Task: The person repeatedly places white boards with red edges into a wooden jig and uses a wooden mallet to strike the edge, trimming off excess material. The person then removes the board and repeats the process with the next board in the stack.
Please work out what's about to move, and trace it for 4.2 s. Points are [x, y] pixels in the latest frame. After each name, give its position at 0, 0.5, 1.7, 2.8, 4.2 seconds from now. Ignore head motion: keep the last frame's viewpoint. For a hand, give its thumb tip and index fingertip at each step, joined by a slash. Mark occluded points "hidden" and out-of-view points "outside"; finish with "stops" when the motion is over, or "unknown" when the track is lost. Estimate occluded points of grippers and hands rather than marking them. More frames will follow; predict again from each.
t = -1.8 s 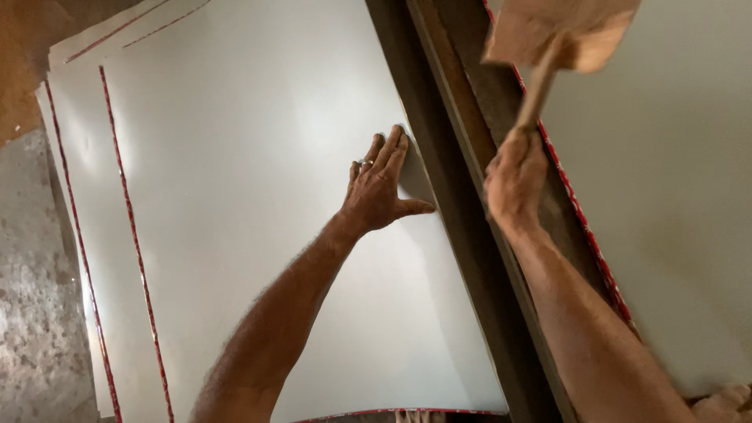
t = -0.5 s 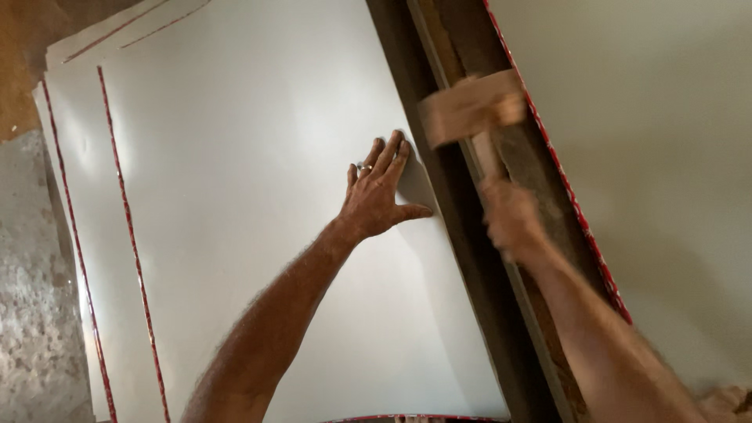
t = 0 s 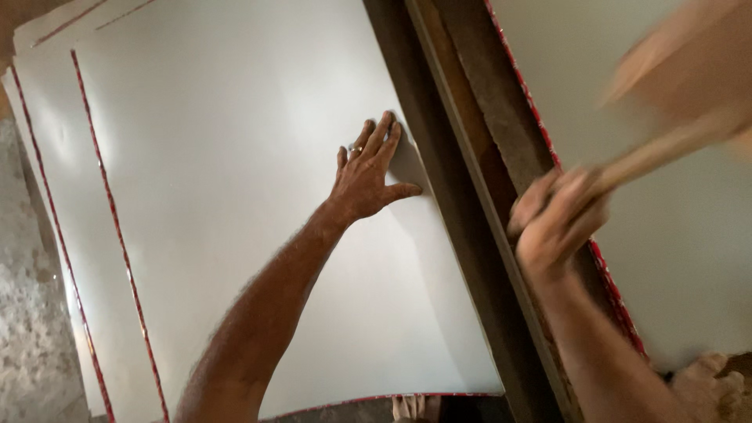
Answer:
wooden mallet: [693, 106] [548, 106] [517, 143] [601, 178] outside
left hand: [421, 195]/[399, 125] [422, 194]/[399, 123] [420, 197]/[402, 127] [419, 196]/[414, 125] [429, 237]/[427, 182]
right hand: [561, 171]/[543, 180] [519, 173]/[505, 195] [529, 220]/[520, 224] [544, 253]/[531, 271] [614, 332]/[600, 355]

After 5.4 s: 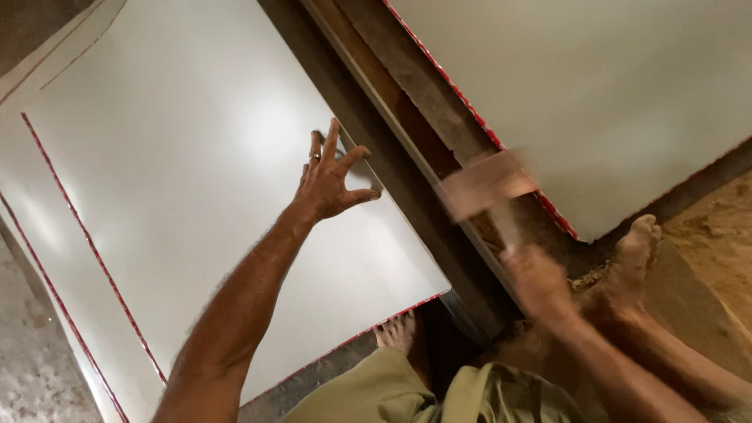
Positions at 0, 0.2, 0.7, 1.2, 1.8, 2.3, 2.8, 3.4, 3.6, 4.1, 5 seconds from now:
wooden mallet: [493, 196] [555, 164] [528, 137] [627, 152] [643, 179] [524, 265] [695, 259] hidden hidden hidden [613, 268]
white sheet with red edges: [221, 176] [222, 177] [220, 178] [224, 180] [225, 180] [224, 184] [234, 193] [220, 205] [213, 210] [257, 181] [507, 61]
left hand: [379, 200]/[369, 158] [378, 201]/[367, 158] [377, 200]/[366, 156] [386, 221]/[378, 175] [388, 224]/[380, 178] [388, 220]/[380, 176] [385, 222]/[377, 178] [404, 295]/[396, 306] [427, 272]/[425, 274] [292, 278]/[273, 263] [366, 184]/[359, 195]
right hand: [513, 246]/[520, 266] [507, 244]/[515, 252] [499, 205]/[493, 229] [556, 213]/[545, 227] [580, 253]/[574, 251] [573, 315]/[573, 301] [546, 329]/[546, 308] [532, 303]/[537, 290] [528, 306]/[533, 292] [450, 236]/[446, 233] [675, 145]/[728, 128]

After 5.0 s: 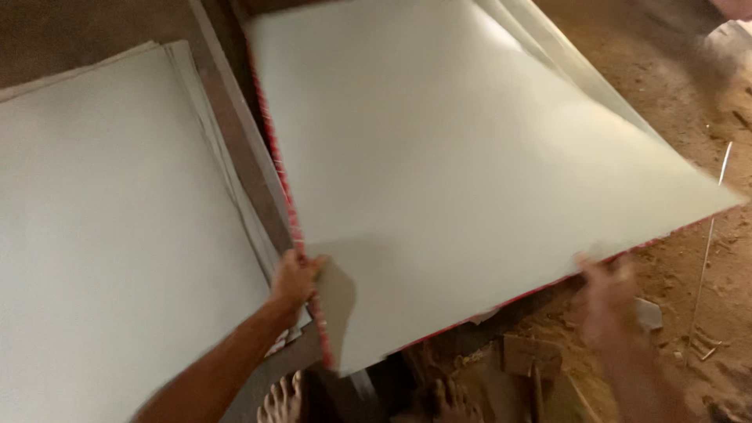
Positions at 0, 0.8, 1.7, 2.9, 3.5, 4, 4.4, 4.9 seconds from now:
wooden mallet: [532, 364] [532, 364] [532, 364] [532, 364] [532, 364] [532, 364] [532, 364] [485, 351]
white sheet with red edges: [452, 176] [506, 152] [489, 262] stops
white sheet with red edges: [106, 235] [106, 235] [121, 281] [182, 287] [183, 266] [173, 255] [194, 251] [179, 287]
left hand: [324, 258]/[315, 268] [447, 258]/[447, 254] [221, 377]/[236, 372] outside outside [329, 321]/[332, 298] [339, 316]/[342, 300] [335, 317]/[338, 300]
right hand: [572, 261]/[605, 255] [564, 271]/[561, 275] [466, 295]/[468, 293] [317, 305]/[327, 297] [346, 308]/[359, 307] [444, 309]/[446, 315] outside [497, 414]/[505, 417]

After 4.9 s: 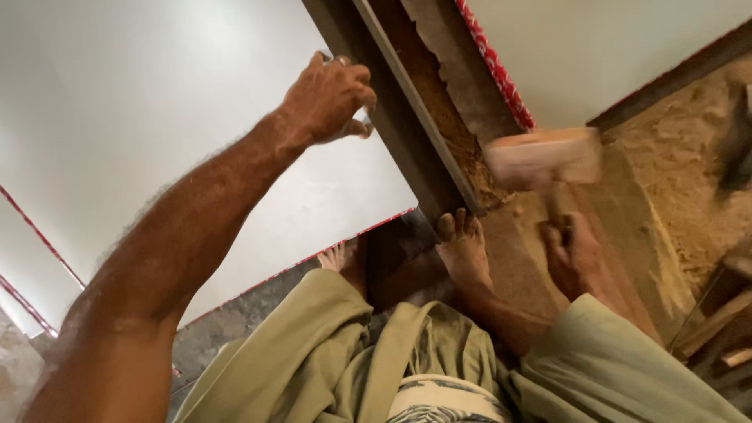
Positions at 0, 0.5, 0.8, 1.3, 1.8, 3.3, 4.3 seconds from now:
wooden mallet: [545, 167] [490, 137] [487, 131] [483, 180] [491, 75] [464, 183] [555, 14]
white sheet with red edges: [165, 118] [164, 102] [159, 92] [159, 85] [141, 67] [152, 68] [98, 93]
left hand: [362, 139]/[363, 118] [364, 138]/[366, 117] [364, 138]/[365, 119] [365, 141]/[364, 121] [353, 121]/[353, 91] [350, 119]/[351, 91] [354, 29]/[353, 9]
right hand: [548, 229]/[554, 231] [481, 222]/[492, 214] [480, 214]/[490, 210] [468, 222]/[478, 224] [488, 166]/[492, 174] [476, 227]/[483, 251] [596, 113]/[593, 154]

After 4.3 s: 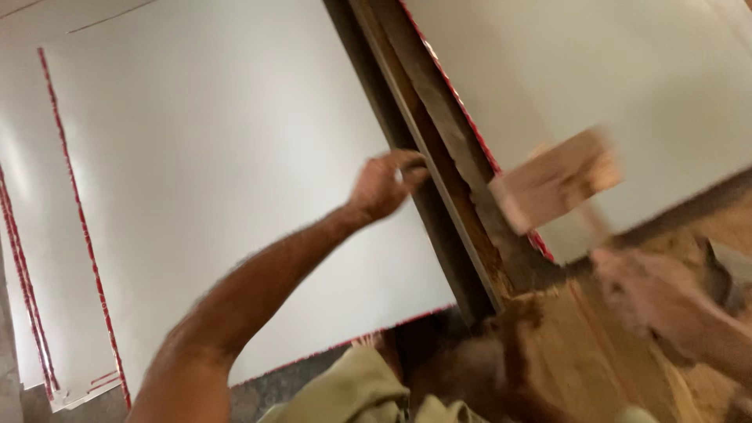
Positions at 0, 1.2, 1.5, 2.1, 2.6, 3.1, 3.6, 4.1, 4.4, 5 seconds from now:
wooden mallet: [562, 186] outside outside outside outside outside outside outside outside outside
white sheet with red edges: [241, 188] [221, 139] [221, 136] [221, 129] [224, 126] [219, 135] [213, 135] [214, 133] stops
left hand: [424, 174]/[422, 161] [348, 61]/[331, 34] [346, 62]/[330, 36] [345, 64]/[331, 41] stops
right hand: [595, 250]/[597, 279] outside/[360, 4] outside outside outside outside outside [367, 9]/[377, 22] [379, 38]/[388, 50] [381, 21]/[378, 43]

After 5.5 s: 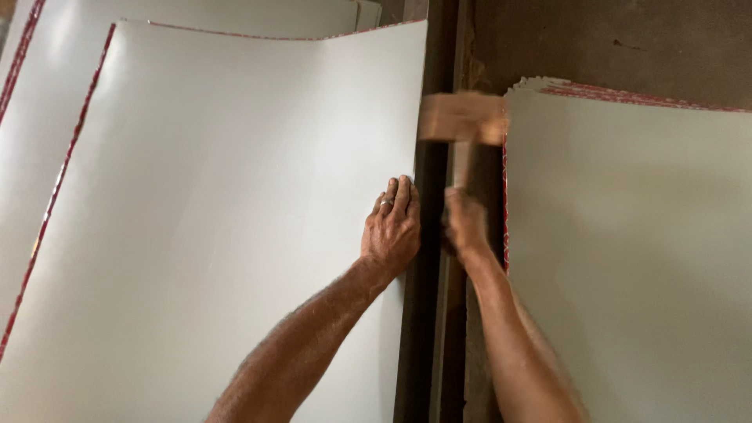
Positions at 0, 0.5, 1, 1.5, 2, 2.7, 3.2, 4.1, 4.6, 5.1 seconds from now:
wooden mallet: [464, 125] [537, 115] [571, 98] [535, 57] [485, 46] [499, 124] [473, 140] [502, 222] [457, 246] [577, 252]
white sheet with red edges: [229, 223] [232, 225] [235, 224] [238, 220] [240, 220] [237, 237] [221, 279] [203, 295] [203, 289] [210, 289]
left hand: [408, 215]/[409, 185] [407, 216]/[410, 187] [408, 217]/[409, 185] [406, 218]/[408, 186] [406, 220]/[408, 187] [408, 215]/[405, 182] [402, 294]/[398, 262] [405, 295]/[393, 261] stops
right hand: [494, 178]/[477, 201] [494, 167]/[476, 186] [507, 139]/[481, 155] [493, 116]/[478, 135] [491, 96]/[474, 103] [487, 180]/[488, 184] [469, 232]/[468, 237] [478, 309]/[473, 325] [519, 316]/[482, 327] [502, 283]/[474, 295]

